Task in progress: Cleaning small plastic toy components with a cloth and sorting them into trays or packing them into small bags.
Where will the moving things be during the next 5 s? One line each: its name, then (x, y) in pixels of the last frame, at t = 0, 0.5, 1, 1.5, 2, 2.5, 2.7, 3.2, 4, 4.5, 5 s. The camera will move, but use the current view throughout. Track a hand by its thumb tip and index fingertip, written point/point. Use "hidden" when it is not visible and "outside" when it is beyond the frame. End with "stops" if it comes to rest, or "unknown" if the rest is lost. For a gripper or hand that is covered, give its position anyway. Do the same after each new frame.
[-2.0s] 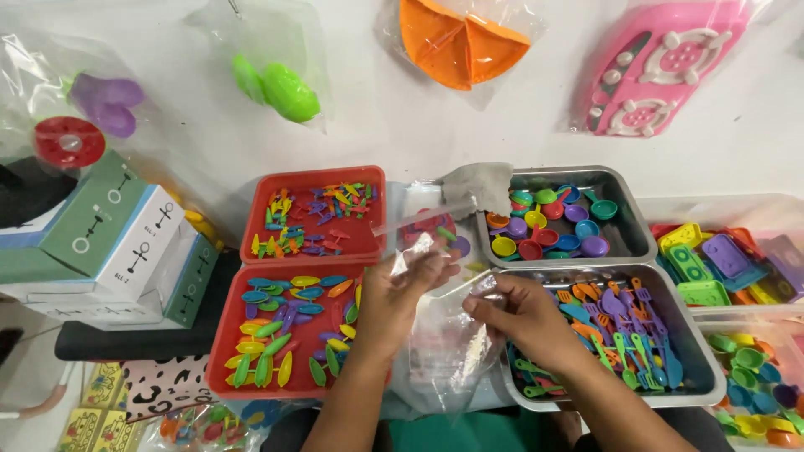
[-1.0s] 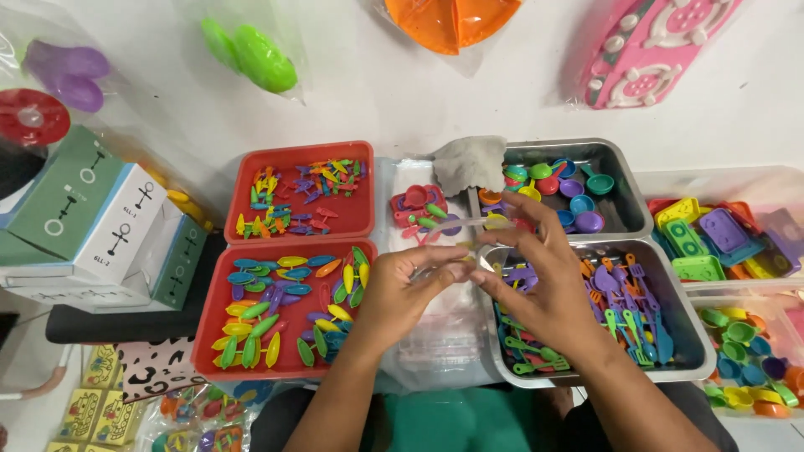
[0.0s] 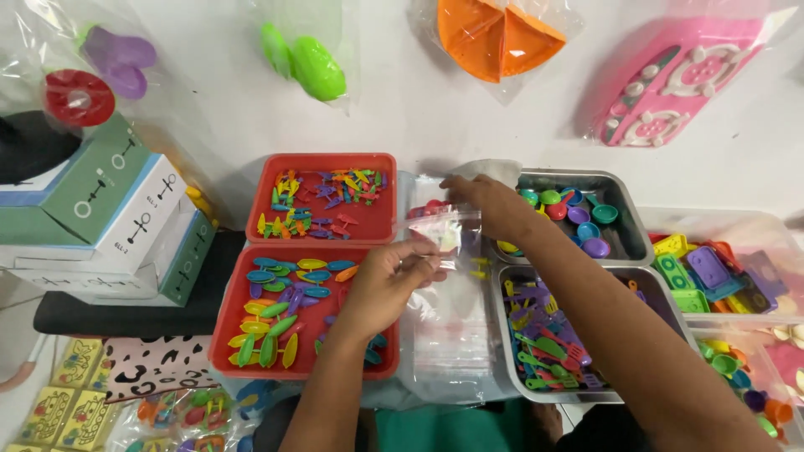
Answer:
clear plastic bag: (442, 257) (439, 267) (440, 269) (467, 293) (493, 320) stops
red toy stove with purple burners: (430, 215) (439, 208) (521, 193) (541, 251) (557, 247) (542, 252) (538, 251) (541, 247) (530, 255) stops
left hand: (438, 263)/(445, 254) (431, 265)/(444, 253) (436, 264)/(446, 255) (475, 293)/(482, 282) (504, 312)/(508, 302) (507, 307)/(510, 305) (506, 308)/(509, 304) (505, 308)/(508, 299) (509, 308)/(512, 309) (503, 304)/(505, 307) (499, 301)/(505, 301)
right hand: (463, 227)/(451, 198) (467, 227)/(456, 200) (529, 212)/(531, 181) (548, 290)/(563, 238) (553, 281)/(569, 237) (540, 285)/(564, 221) (537, 286)/(559, 223) (538, 278)/(562, 222) (534, 285)/(544, 238) (530, 287)/(535, 242) (538, 281)/(541, 244)

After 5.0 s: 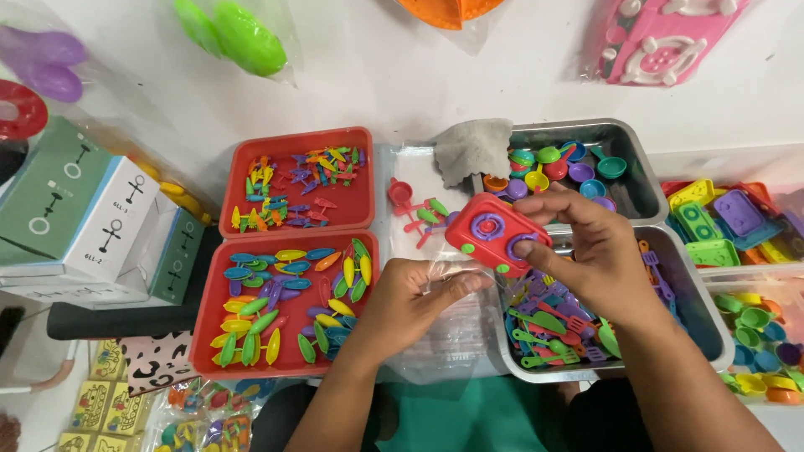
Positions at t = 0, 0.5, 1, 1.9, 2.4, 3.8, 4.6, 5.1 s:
clear plastic bag: (472, 299) (474, 297) (473, 301) (476, 296) (480, 296) (470, 289) (472, 301) (464, 279)
red toy stove with purple burners: (498, 236) (494, 249) (487, 261) (484, 273) (488, 275) (475, 281) (475, 297) (471, 269)
left hand: (473, 284)/(484, 281) (479, 281)/(474, 304) (474, 285)/(481, 279) (476, 283)/(483, 285) (482, 284)/(483, 290) (473, 282)/(484, 253) (478, 292)/(488, 258) (465, 258)/(472, 234)
right hand: (522, 255)/(521, 213) (517, 258)/(510, 216) (506, 264)/(496, 228) (494, 296)/(491, 243) (493, 289)/(492, 238) (483, 309)/(479, 261) (479, 321)/(475, 275) (503, 253)/(504, 238)

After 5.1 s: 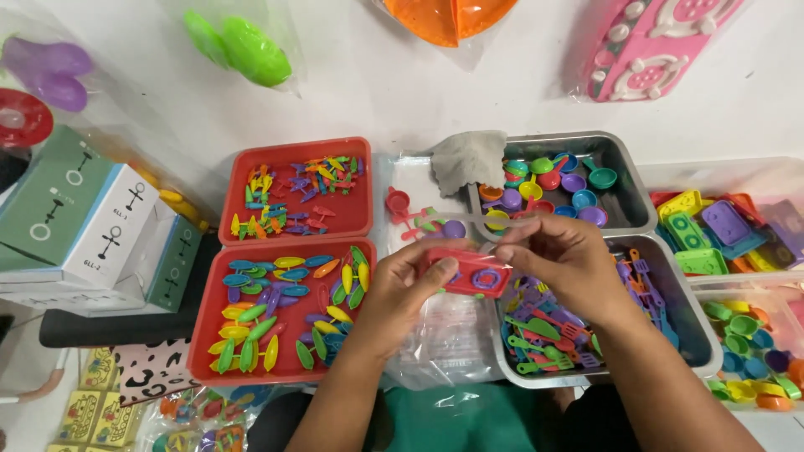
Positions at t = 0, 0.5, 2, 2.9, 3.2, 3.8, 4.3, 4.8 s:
clear plastic bag: (460, 282) (456, 279) (497, 245) (510, 249) (496, 234) (478, 244) (466, 245) (461, 243)
red toy stove with purple burners: (467, 272) (455, 300) (487, 270) (488, 270) (475, 262) (463, 270) stops
left hand: (462, 262)/(468, 238) (443, 270)/(453, 262) (466, 303)/(467, 261) (471, 292)/(468, 282) (461, 283)/(459, 277) (451, 267)/(465, 245) (446, 262)/(458, 244) (454, 272)/(465, 247)
right hand: (497, 257)/(499, 243) (486, 278)/(485, 261) (504, 253)/(499, 236) (502, 254)/(496, 236) (514, 244)/(509, 234) (500, 254)/(499, 243) (494, 269)/(489, 251) (501, 262)/(496, 254)

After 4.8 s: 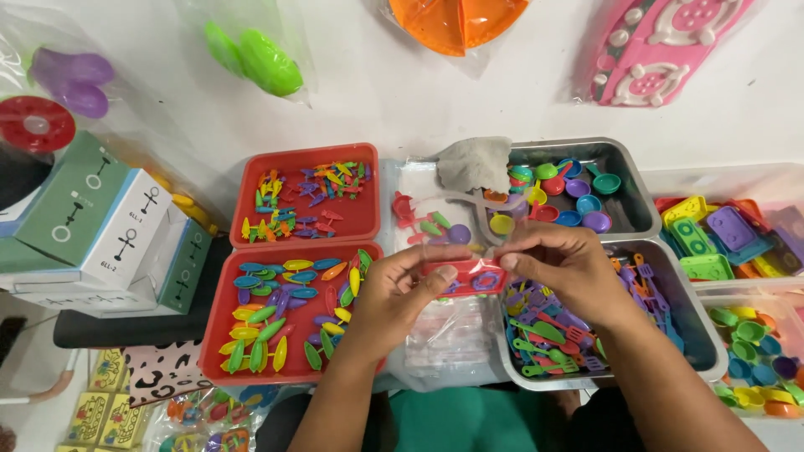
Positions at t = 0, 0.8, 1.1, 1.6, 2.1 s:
red toy stove with purple burners: (462, 277) (461, 275) (459, 280) (456, 292) (448, 321)
left hand: (457, 274)/(469, 249) (449, 270)/(459, 257) (445, 266)/(459, 259) (451, 263)/(458, 261) (456, 275)/(448, 225)
right hand: (504, 265)/(499, 257) (497, 267)/(500, 259) (490, 277)/(493, 267) (487, 282)/(488, 271) (488, 289)/(486, 277)

